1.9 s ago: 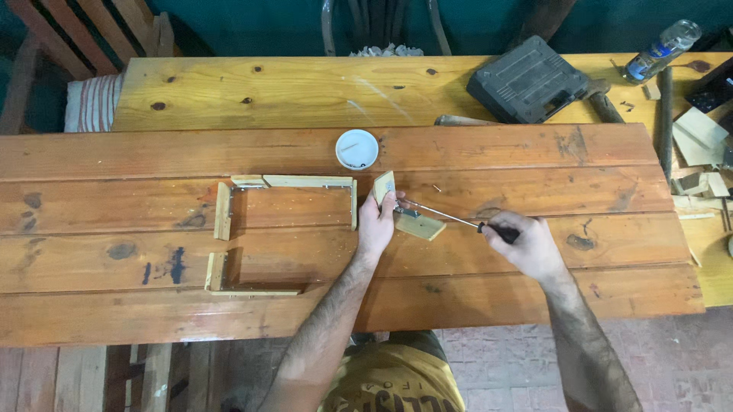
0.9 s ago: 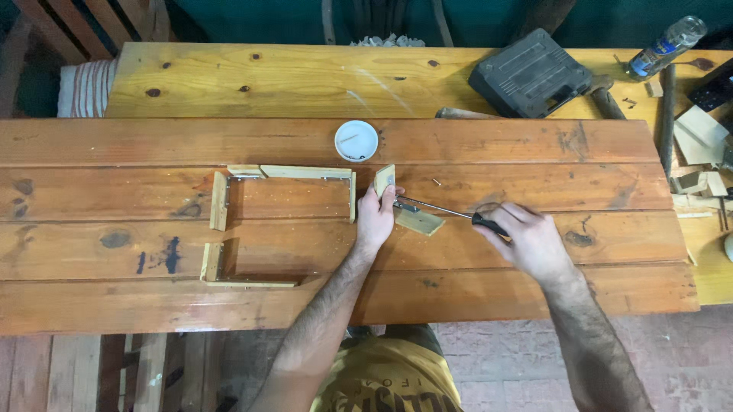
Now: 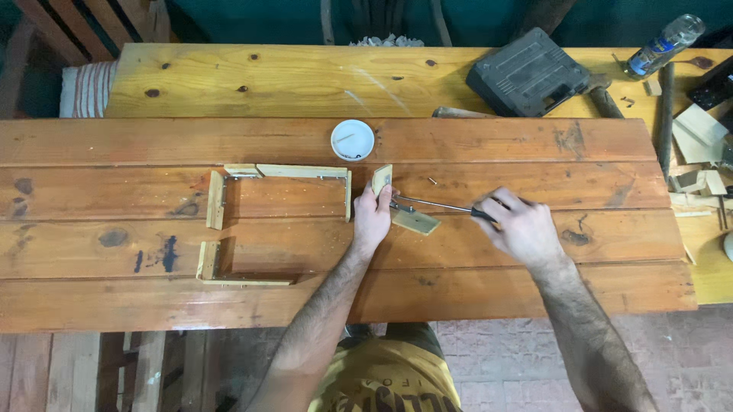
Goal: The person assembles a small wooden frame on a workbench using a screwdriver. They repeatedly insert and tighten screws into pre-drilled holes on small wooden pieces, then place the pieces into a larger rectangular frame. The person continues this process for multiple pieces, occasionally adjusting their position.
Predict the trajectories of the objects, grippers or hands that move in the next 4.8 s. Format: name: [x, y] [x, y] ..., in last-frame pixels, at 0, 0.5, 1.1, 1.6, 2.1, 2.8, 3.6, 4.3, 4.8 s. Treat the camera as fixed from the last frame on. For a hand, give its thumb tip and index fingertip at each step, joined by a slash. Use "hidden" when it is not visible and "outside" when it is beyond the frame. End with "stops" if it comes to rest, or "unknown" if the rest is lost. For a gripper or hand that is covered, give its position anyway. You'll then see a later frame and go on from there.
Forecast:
screwdriver with black and green handle: [460, 209] [486, 206] [531, 189] [520, 200] [513, 227] [527, 229] stops
left hand: [387, 187]/[391, 190] [388, 187]/[392, 190] [388, 187]/[396, 191] [391, 188]/[398, 186] [397, 188]/[397, 185] [398, 191]/[395, 194] [400, 189]/[408, 192] stops
right hand: [474, 218]/[482, 211] [478, 220]/[483, 214] [478, 222]/[483, 207] [471, 219]/[478, 208] [435, 221]/[442, 217] [403, 208]/[405, 199] [445, 186]/[444, 179] [442, 186]/[439, 178] [434, 197]/[430, 188]

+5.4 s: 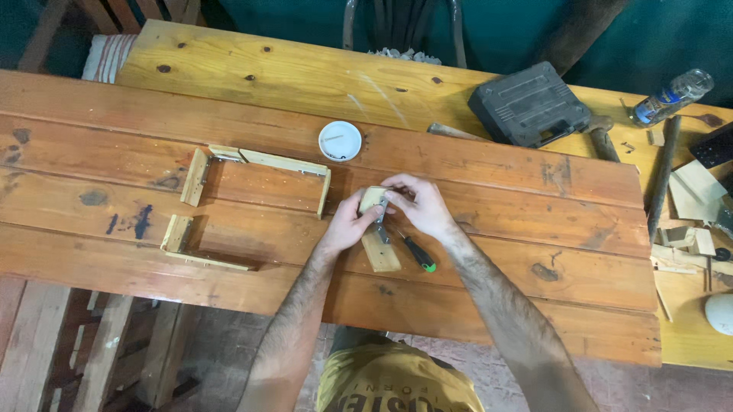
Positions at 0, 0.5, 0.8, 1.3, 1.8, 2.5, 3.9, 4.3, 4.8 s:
screwdriver with black and green handle: [404, 238] [404, 238] [404, 238] [404, 238] [404, 238] [404, 238] [404, 199] stops
short wooden block: [373, 200] [431, 171] [445, 162] stops
longer wooden piece with metal bracket: [380, 248] [379, 251] [378, 251] [379, 248] [381, 242] [388, 217] [363, 197] stops
left hand: [390, 210]/[385, 205] [384, 211]/[388, 208] [386, 211]/[389, 208] [387, 209]/[389, 205] [382, 200]/[383, 195] [380, 212]/[387, 187] [354, 182]/[368, 170] [357, 182]/[369, 169] [361, 185]/[372, 172]
right hand: [384, 194]/[381, 183] [445, 160]/[443, 153] [454, 148]/[453, 142] [460, 146]/[461, 141] [402, 229]/[401, 226] [398, 221]/[394, 214] [457, 227]/[450, 229] stops

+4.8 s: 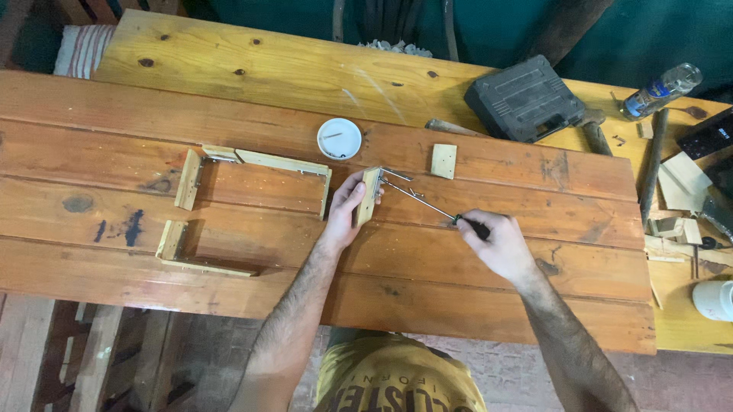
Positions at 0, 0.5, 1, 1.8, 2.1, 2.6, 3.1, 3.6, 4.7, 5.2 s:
screwdriver with black and green handle: [442, 212] [448, 208] [446, 205] [447, 207] [447, 209] [439, 209] [457, 211] [460, 212] [458, 225] [443, 230]
left hand: [364, 184]/[374, 170] [366, 186]/[370, 172] [362, 181]/[368, 175] [362, 179]/[368, 179] [360, 179]/[366, 180] [358, 177]/[365, 180] [359, 178]/[367, 182] [357, 176]/[364, 181] [379, 192]/[372, 185] [378, 191]/[371, 184]
right hand: [463, 226]/[458, 225] [454, 222]/[463, 209] [454, 217]/[459, 221] [453, 215]/[461, 218] [450, 219]/[463, 213] [456, 218]/[463, 214] [453, 216]/[462, 209] [457, 213]/[464, 205] [465, 220]/[459, 218] [459, 223]/[462, 218]

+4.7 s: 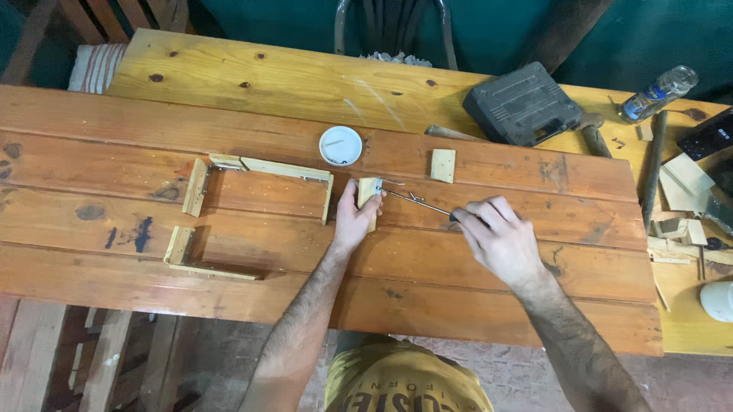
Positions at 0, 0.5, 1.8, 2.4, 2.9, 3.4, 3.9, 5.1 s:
right hand: [463, 221]/[458, 220] [458, 224]/[461, 219] [462, 227]/[460, 222] [454, 226]/[463, 216] [452, 228]/[462, 216] [458, 228]/[461, 220] [452, 228]/[461, 213] [452, 232]/[453, 229]

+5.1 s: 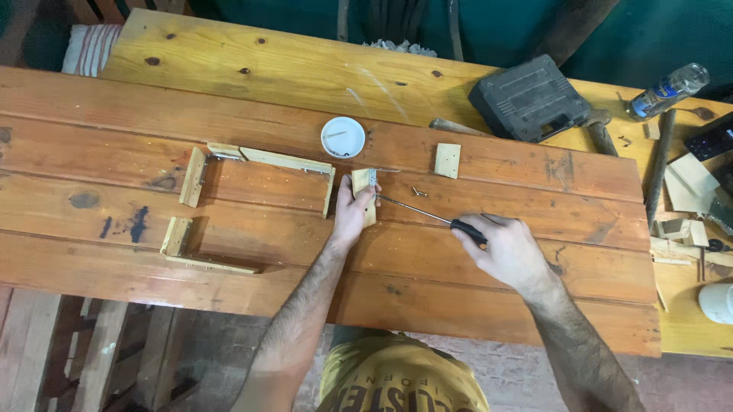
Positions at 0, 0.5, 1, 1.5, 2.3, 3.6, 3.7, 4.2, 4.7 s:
screwdriver with black and green handle: [439, 220] [436, 219] [440, 218] [434, 217] [444, 227] [439, 235] stops
right hand: [457, 230]/[457, 227] [460, 231]/[457, 229] [454, 224]/[457, 242] [453, 232]/[458, 222] [455, 223]/[468, 227] [447, 224]/[467, 227] [444, 227]/[459, 232] [451, 223]/[461, 228] [450, 223]/[461, 224]

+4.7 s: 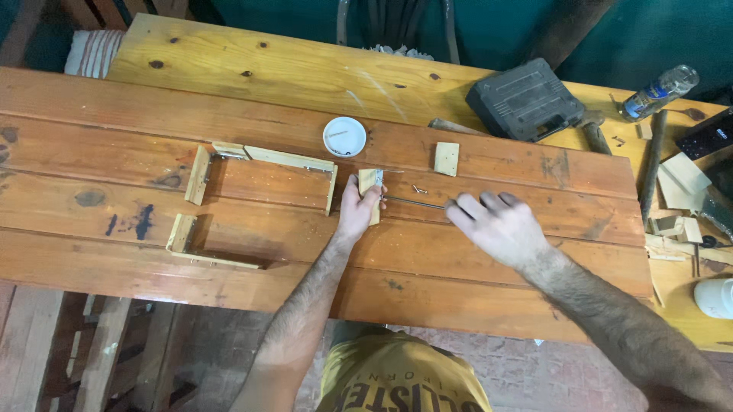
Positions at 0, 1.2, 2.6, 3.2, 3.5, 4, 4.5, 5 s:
screwdriver with black and green handle: [441, 207] [453, 180] stops
left hand: [378, 186]/[373, 182] [378, 184]/[372, 178] [384, 185]/[380, 180] [387, 188]/[383, 182] [386, 185]/[382, 181] [397, 195]/[391, 189] [397, 204]/[390, 194] [398, 203]/[391, 194]
right hand: [451, 214]/[462, 215] [393, 209]/[401, 197] [429, 188]/[427, 184] [393, 187]/[397, 183] [386, 182]/[390, 180] [388, 197]/[388, 192] [397, 198]/[395, 200] [401, 196]/[398, 196]

